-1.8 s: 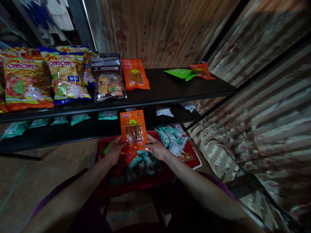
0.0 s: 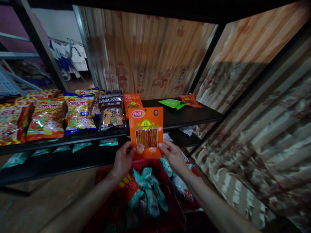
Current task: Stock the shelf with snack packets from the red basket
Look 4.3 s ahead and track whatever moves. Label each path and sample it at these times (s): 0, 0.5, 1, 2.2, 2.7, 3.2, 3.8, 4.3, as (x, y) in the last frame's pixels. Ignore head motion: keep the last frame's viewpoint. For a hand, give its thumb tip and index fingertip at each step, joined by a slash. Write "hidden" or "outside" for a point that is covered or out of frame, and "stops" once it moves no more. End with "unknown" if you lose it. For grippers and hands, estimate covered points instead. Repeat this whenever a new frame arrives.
orange snack stick packet: (146, 133) (137, 99) (135, 105) (134, 107) stops
left hand: (136, 148)/(138, 146) (129, 107)/(128, 102) (131, 110)/(131, 111) (135, 115)/(135, 116) (136, 117)/(135, 118) (135, 118)/(135, 119) (137, 172)/(138, 176) (134, 121)/(137, 115)
right hand: (157, 144)/(154, 142) (146, 105)/(144, 104) (144, 111)/(141, 110) (143, 114)/(143, 109) (143, 114)/(142, 111) (144, 114)/(142, 111) (153, 157)/(151, 152) (150, 116)/(148, 113)

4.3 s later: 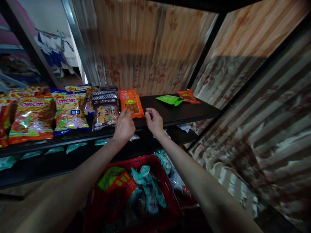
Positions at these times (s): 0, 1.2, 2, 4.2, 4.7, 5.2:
orange snack stick packet: (131, 105) (132, 105) (132, 105) (134, 108) stops
left hand: (130, 119)/(134, 113) (137, 113)/(129, 107) (136, 114)/(128, 108) (133, 114)/(129, 110) (134, 113)/(130, 109) (136, 107)/(129, 102)
right hand: (147, 114)/(145, 111) (139, 105)/(140, 108) (139, 106)/(140, 107) unknown

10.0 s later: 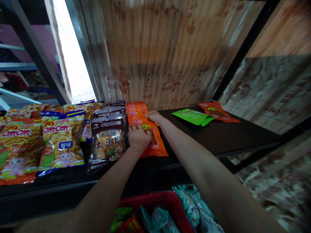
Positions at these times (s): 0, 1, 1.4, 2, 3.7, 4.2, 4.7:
orange snack stick packet: (131, 226) (131, 226) (131, 226) (131, 226) (131, 226) outside outside
left hand: (146, 130)/(140, 127) (146, 131)/(139, 126) (148, 134)/(141, 125) (148, 136)/(141, 128) outside outside outside
right hand: (145, 117)/(145, 117) (147, 115)/(148, 112) (149, 119)/(153, 114) (149, 123)/(152, 114) outside unknown

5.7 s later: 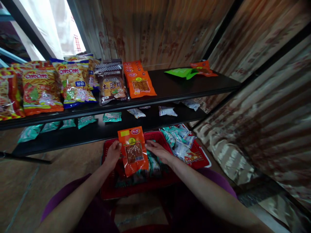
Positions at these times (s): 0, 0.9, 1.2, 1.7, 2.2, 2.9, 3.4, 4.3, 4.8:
orange snack stick packet: (133, 151) (137, 145) (138, 145) (143, 144) (140, 143) (144, 140) (139, 137) (135, 135) (135, 136)
right hand: (144, 146)/(144, 142) (144, 135)/(144, 136) unknown

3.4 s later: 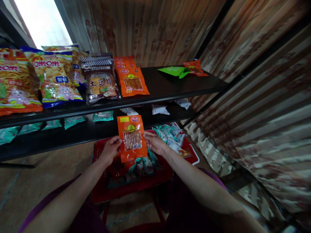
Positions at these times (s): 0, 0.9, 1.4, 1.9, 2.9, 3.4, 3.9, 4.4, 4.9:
orange snack stick packet: (132, 138) (127, 135) (127, 137) (134, 138) (128, 144) (129, 143) (130, 148) (133, 145) (135, 143)
left hand: (125, 140)/(124, 141) (121, 140)/(118, 139) (124, 140)/(122, 140) (134, 147)/(134, 145) unknown
right hand: (142, 136)/(142, 134) (140, 146)/(139, 141) (139, 147)/(138, 135) (136, 151)/(134, 140) (138, 150)/(136, 146) (139, 144)/(136, 145) (139, 140)/(139, 140) (141, 137)/(142, 137) (143, 136)/(143, 135)

